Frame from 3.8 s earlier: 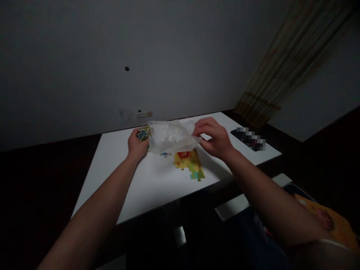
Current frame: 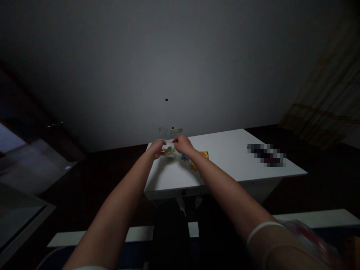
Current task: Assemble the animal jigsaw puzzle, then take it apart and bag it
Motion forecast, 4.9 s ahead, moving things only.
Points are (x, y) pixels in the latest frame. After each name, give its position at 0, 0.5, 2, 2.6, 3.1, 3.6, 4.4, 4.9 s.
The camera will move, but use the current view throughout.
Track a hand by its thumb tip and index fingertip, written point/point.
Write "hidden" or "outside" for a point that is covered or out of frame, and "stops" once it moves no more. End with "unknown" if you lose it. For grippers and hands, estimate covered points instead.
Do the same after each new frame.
clear plastic bag: (170, 150) (175, 155) (177, 149) (170, 159) stops
bunch of blue and green puzzle pieces: (170, 152) (175, 157) hidden (171, 160) stops
yellow lion puzzle section: (199, 159) (199, 159) (198, 160) (196, 170) (196, 167) (205, 168) (202, 163) (206, 167)
stack of green-backed puzzle pieces: hidden hidden hidden hidden hidden hidden (197, 173) (191, 166)
right hand: (176, 143)/(171, 142) (181, 147)/(175, 147) (205, 171)/(204, 163) (207, 191)/(199, 183) (208, 178)/(201, 177) (219, 169)/(220, 169) (202, 171)/(202, 169) (205, 187)/(201, 172)

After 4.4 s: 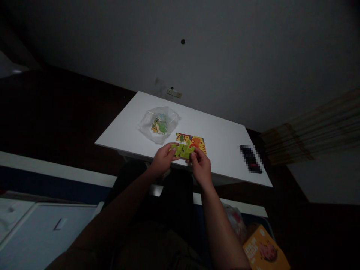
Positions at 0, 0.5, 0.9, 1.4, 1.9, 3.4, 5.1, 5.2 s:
yellow lion puzzle section: (193, 143) (194, 149) (194, 150) (190, 143) (194, 151) (207, 150) stops
stack of green-backed puzzle pieces: (183, 151) (180, 142) (179, 144) (182, 144) (178, 143) (180, 145) (179, 141) (181, 145)
left hand: (179, 148)/(180, 147) (182, 144)/(187, 141) (181, 145)/(184, 142) (184, 148)/(187, 141) (180, 145)/(182, 141) (180, 144)/(183, 140) (180, 143)/(181, 140) (182, 146)/(184, 142)
right hand: (190, 152)/(188, 149) (183, 166)/(186, 151) (198, 162)/(193, 155) (187, 145)/(187, 145) (186, 167)/(186, 155) (185, 152)/(184, 153) (198, 148)/(195, 144) (192, 149)/(189, 146)

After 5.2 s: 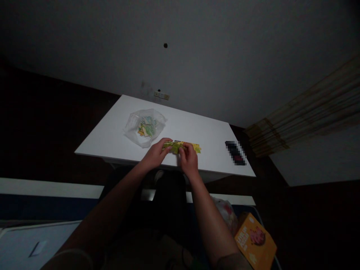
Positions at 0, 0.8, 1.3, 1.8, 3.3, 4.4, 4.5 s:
yellow lion puzzle section: (191, 148) (187, 152) (187, 150) (189, 152) (188, 151) (183, 156) (183, 156)
right hand: (180, 149)/(177, 146) (188, 165)/(183, 158) (184, 150)/(185, 148) (170, 163)/(173, 150) (177, 165)/(180, 152) (190, 157)/(186, 152) (191, 156)/(187, 151)

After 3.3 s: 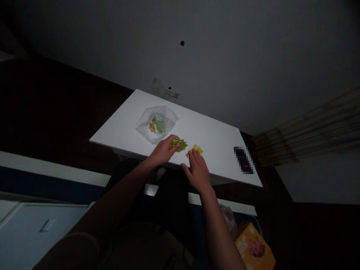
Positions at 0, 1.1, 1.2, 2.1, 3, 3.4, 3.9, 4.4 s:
yellow lion puzzle section: (195, 151) (190, 156) (190, 156) (189, 165) hidden hidden hidden hidden
stack of green-backed puzzle pieces: (179, 144) (179, 145) (178, 145) (180, 145) (161, 146) (153, 132) (157, 123) (158, 125)
left hand: (179, 145)/(179, 142) (180, 146)/(180, 143) (179, 146)/(180, 143) (179, 146)/(179, 142) (146, 141)/(148, 133) (143, 126)/(147, 120) (146, 118)/(157, 116) (145, 97)/(157, 98)
right hand: (183, 164)/(187, 152) (198, 158)/(193, 152) (198, 157)/(194, 151) (191, 172)/(186, 161) (157, 150)/(162, 140) (155, 137)/(155, 133) (168, 123)/(173, 121) (180, 110)/(177, 111)

